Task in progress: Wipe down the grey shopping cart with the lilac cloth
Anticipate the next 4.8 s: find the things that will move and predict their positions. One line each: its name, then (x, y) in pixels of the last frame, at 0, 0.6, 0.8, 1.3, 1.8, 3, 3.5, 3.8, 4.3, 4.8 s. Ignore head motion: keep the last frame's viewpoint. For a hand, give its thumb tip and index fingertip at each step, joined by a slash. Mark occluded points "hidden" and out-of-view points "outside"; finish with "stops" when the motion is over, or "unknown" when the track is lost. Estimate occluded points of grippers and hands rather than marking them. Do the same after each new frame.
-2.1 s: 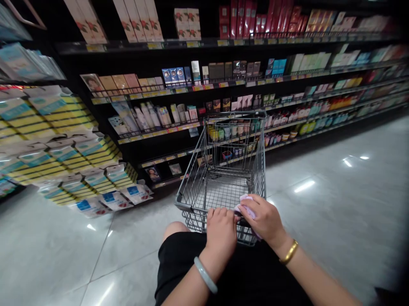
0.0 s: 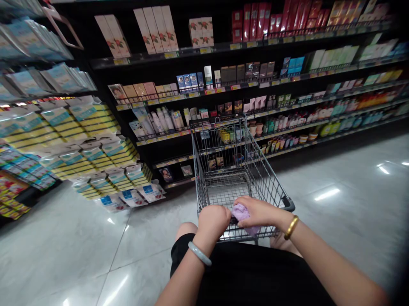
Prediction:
lilac cloth: (243, 216) (243, 213) (241, 211) (237, 206) (247, 207) (247, 216) (252, 217) (237, 221) (234, 223) (234, 223)
right hand: (239, 225)/(234, 208) (238, 212)/(235, 207) (247, 204)/(247, 203) (235, 212)/(233, 207) (245, 216)/(241, 207) (250, 223)/(247, 205) (257, 225)/(251, 213) (244, 228)/(233, 213) (238, 229)/(232, 221) (240, 229)/(233, 220)

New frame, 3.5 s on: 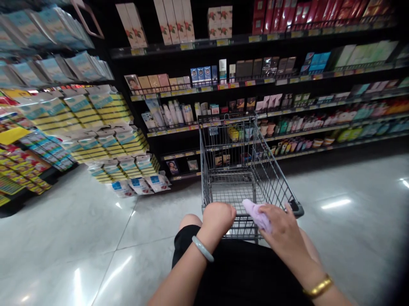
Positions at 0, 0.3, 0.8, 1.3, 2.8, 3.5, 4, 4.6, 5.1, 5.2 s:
lilac cloth: (258, 215) (242, 217) (239, 219) (239, 219) (232, 220) (255, 214) (250, 215) (250, 216) (248, 216) (237, 218)
left hand: (229, 209)/(226, 215) (230, 211)/(227, 216) (232, 210)/(227, 216) (233, 213)/(229, 219) (223, 214)/(220, 222) stops
right hand: (262, 224)/(257, 211) (248, 225)/(239, 209) (243, 225)/(237, 217) (244, 226)/(238, 216) (238, 229)/(230, 218) (256, 222)/(253, 207) (253, 226)/(249, 213) (252, 224)/(248, 214) (250, 225)/(247, 213) (243, 228)/(238, 218)

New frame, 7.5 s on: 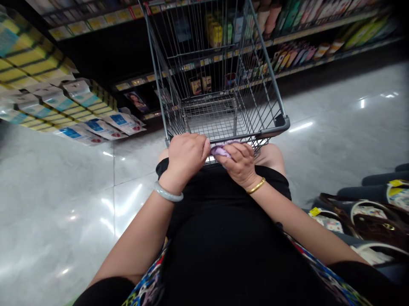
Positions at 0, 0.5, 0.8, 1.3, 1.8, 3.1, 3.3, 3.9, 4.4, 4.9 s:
grey wire shopping cart: (214, 81) (212, 79) (211, 74) (210, 73) (210, 74) (210, 75) (211, 75) (214, 71) (216, 72) (226, 68)
lilac cloth: (221, 150) (218, 154) (223, 142) (221, 141) (219, 147) (219, 143) (241, 137) (242, 133) (253, 129) (262, 126)
left hand: (211, 142)/(203, 149) (211, 142)/(203, 149) (210, 142)/(202, 150) (210, 143)/(202, 150) (209, 142)/(202, 150) (212, 141)/(206, 149) (214, 141)/(207, 149) (212, 137)/(212, 138) (213, 138)/(209, 146) (224, 130)/(226, 133)
right hand: (222, 160)/(215, 160) (218, 160)/(212, 160) (226, 148)/(222, 145) (223, 147)/(218, 143) (222, 152)/(216, 147) (223, 153)/(218, 147) (241, 144)/(241, 136) (243, 142)/(242, 133) (258, 132)/(259, 123) (260, 138)/(261, 127)

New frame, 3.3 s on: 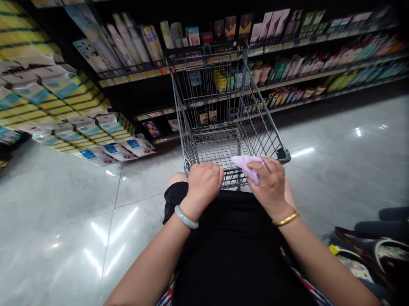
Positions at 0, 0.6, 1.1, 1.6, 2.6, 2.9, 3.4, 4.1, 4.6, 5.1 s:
grey wire shopping cart: (222, 119) (224, 118) (226, 118) (234, 116) (232, 115) (230, 115) (227, 117) (216, 119) (204, 123) (186, 125)
lilac cloth: (247, 167) (248, 164) (257, 160) (265, 158) (259, 168) (255, 175) (258, 175) (246, 170) (239, 163) (236, 161)
left hand: (224, 170)/(217, 176) (223, 166)/(221, 167) (223, 167)/(219, 174) (232, 161)/(234, 163) (246, 161)/(240, 165) (246, 168)/(242, 169) (231, 152)/(224, 152) (232, 160)/(224, 163) (232, 160)/(225, 162) (229, 156)/(217, 160)
right hand: (247, 173)/(247, 166) (249, 171)/(248, 164) (262, 162)/(262, 155) (264, 168)/(264, 160) (261, 174)/(261, 166) (259, 183)/(256, 172) (263, 183)/(260, 174) (250, 178)/(246, 168) (241, 171)/(237, 163) (239, 170)/(235, 164)

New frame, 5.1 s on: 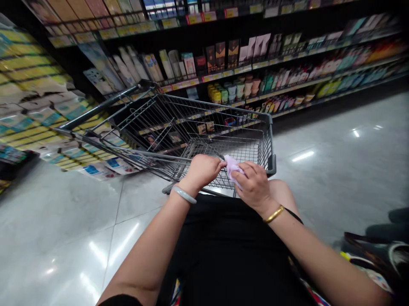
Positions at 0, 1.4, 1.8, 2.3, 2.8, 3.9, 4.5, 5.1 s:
grey wire shopping cart: (185, 138) (184, 136) (183, 137) (187, 137) (188, 136) (182, 140) (173, 141) (171, 141)
lilac cloth: (233, 169) (237, 163) (241, 164) (251, 169) (245, 163) (222, 162) (211, 158) (208, 159)
left hand: (226, 164)/(216, 169) (233, 151)/(223, 160) (232, 151)/(223, 160) (233, 150)/(222, 160) (232, 150)/(222, 159) (199, 151)/(195, 160) stops
right hand: (237, 178)/(232, 172) (236, 169)/(231, 167) (241, 169)/(236, 166) (254, 175)/(249, 170) (248, 167)/(242, 164) (221, 164)/(217, 162) (210, 162)/(208, 156) (209, 164)/(206, 159)

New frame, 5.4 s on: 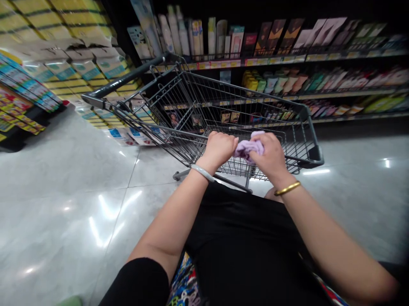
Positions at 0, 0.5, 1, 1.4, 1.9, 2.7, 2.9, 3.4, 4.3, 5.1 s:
lilac cloth: (250, 146) (235, 136) (229, 138) (231, 138) (229, 138) (237, 137) (235, 144) (236, 144) (235, 142) (257, 141)
left hand: (239, 138)/(231, 144) (223, 140)/(219, 144) (225, 139)/(220, 143) (224, 139)/(219, 144) (223, 140)/(220, 143) (224, 140)/(220, 144) (224, 140)/(220, 144) (225, 139)/(220, 144) (226, 140)/(220, 145) (224, 130)/(223, 134)
right hand: (251, 150)/(250, 142) (235, 142)/(236, 132) (232, 145)/(231, 135) (233, 146)/(231, 135) (229, 149)/(222, 137) (234, 148)/(231, 140) (235, 153)/(232, 148) (236, 152)/(233, 149) (234, 150)/(232, 141) (258, 145)/(257, 138)

